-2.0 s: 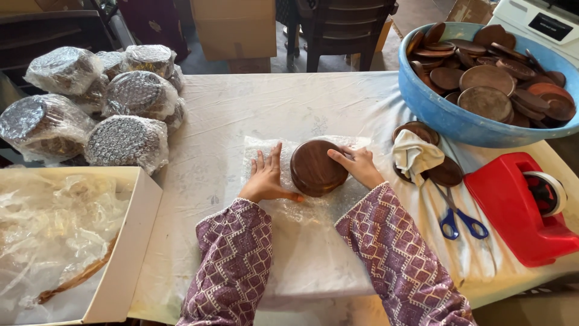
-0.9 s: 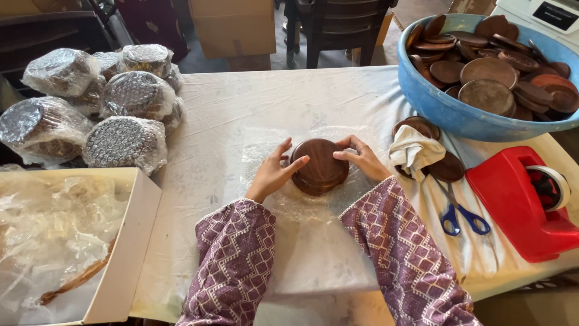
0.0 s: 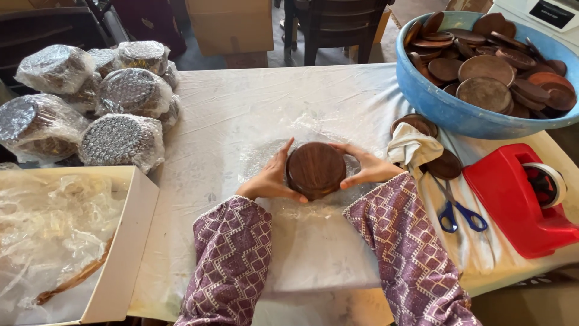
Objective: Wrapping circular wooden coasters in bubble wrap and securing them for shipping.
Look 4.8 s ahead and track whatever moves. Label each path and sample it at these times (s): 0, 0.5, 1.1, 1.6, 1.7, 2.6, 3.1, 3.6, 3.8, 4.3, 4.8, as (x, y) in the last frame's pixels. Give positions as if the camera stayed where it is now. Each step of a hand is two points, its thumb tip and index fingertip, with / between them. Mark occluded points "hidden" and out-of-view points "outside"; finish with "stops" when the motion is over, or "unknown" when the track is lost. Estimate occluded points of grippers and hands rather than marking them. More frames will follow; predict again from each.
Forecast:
left hand: (303, 205)/(292, 140) (303, 194)/(291, 137) (301, 202)/(285, 142) (289, 196)/(269, 150) (307, 235)/(297, 183) (353, 174)/(337, 142) (324, 161)/(295, 128) (319, 162)/(304, 138) (319, 159)/(314, 144) (322, 164)/(315, 144) (321, 164)/(311, 145)
right hand: (342, 190)/(329, 145) (340, 178)/(333, 141) (346, 190)/(339, 145) (379, 209)/(364, 168) (386, 236)/(365, 191) (348, 151)/(346, 146) (346, 143)/(351, 139) (327, 160)/(318, 146) (327, 161)/(317, 145) (361, 153)/(358, 144) (364, 147)/(368, 135)

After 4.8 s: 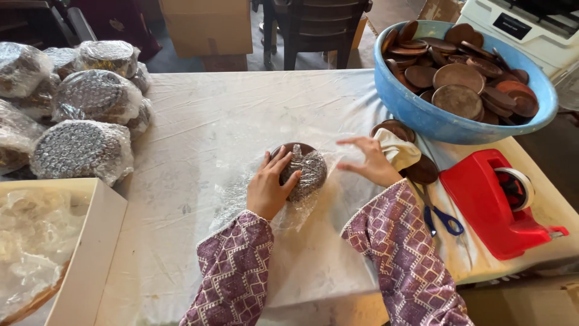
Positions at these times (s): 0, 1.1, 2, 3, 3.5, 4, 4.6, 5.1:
clear bubble wrap sheet: (285, 181) (286, 180) (285, 179) (283, 181) (282, 181) (295, 183) (297, 184) (292, 171)
left hand: (299, 172)/(289, 152) (300, 172)/(289, 153) (256, 174)/(250, 146) (235, 159)/(233, 143) (263, 134)/(257, 136) (314, 146)/(306, 151) (306, 147)/(297, 151) (317, 171)/(311, 171)
right hand: (342, 154)/(346, 141) (353, 142)/(364, 128) (311, 178)/(302, 167) (310, 179)/(303, 168) (310, 180)/(303, 168) (310, 178)/(305, 168) (315, 168)/(311, 136) (315, 168)/(315, 135)

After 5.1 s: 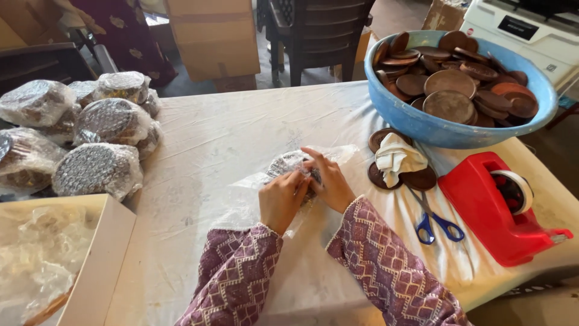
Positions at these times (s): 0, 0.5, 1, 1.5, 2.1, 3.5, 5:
left hand: (308, 180)/(302, 180) (306, 192)/(304, 191) (307, 196)/(305, 195) (306, 200)/(306, 194) (312, 201)/(307, 186) (309, 204)/(306, 187) (207, 214)/(196, 202)
right hand: (308, 177)/(305, 145) (310, 163)/(306, 138) (312, 135)/(315, 133) (308, 131)/(317, 121) (308, 161)/(298, 157) (320, 162)/(314, 154) (322, 197)/(308, 181)

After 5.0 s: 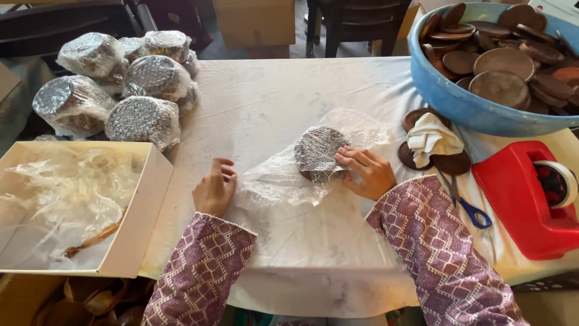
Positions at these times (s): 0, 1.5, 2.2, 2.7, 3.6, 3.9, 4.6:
left hand: (238, 177)/(229, 165) (320, 213)/(306, 197) (291, 198)/(292, 202) (253, 213)/(257, 214) (205, 220)/(212, 198) (223, 199)/(219, 195) (243, 200)/(236, 195)

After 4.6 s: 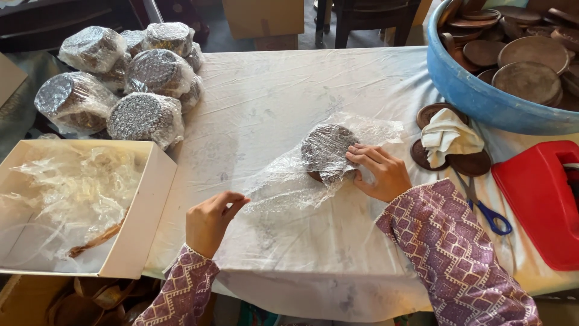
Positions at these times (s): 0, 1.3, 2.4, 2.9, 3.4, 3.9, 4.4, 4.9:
left hand: (244, 199)/(238, 194) (343, 176)/(336, 145) (350, 174)/(342, 148) (352, 170)/(349, 163) (350, 174)/(351, 160) (344, 157)/(343, 153) (351, 160)/(351, 153) (352, 174)/(353, 164)
right hand: (359, 171)/(349, 154) (357, 169)/(350, 152) (357, 169)/(350, 152) (357, 166)/(354, 152) (363, 169)/(356, 159) (356, 170)/(353, 158) (350, 182)/(347, 163) (364, 166)/(364, 144)

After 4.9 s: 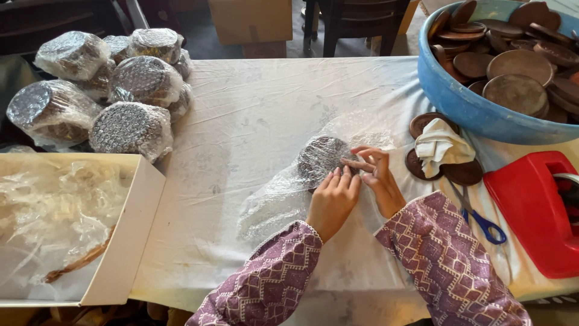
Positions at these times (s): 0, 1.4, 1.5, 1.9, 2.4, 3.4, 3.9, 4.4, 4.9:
stack of round wooden coasters: (325, 163) (354, 177) (355, 168) (351, 174) (348, 181) (343, 147) (345, 147) (355, 147) (355, 149)
clear bubble wrap sheet: (312, 174) (313, 177) (342, 174) (348, 172) (343, 181) (338, 149) (336, 147) (351, 146) (351, 149)
left hand: (352, 185)/(353, 175) (350, 175)/(351, 155) (348, 164)/(346, 138) (337, 151)/(329, 123) (337, 167)/(334, 135) (318, 153)/(321, 128) (240, 120)/(237, 110) (360, 163)/(358, 127) (351, 171)/(362, 135)
right hand: (363, 177)/(363, 155) (357, 185)/(350, 157) (362, 180)/(355, 150) (361, 152)/(360, 121) (361, 189)/(347, 153) (351, 168)/(352, 128) (354, 166)/(357, 126) (359, 166)/(363, 129) (359, 169)/(363, 130)

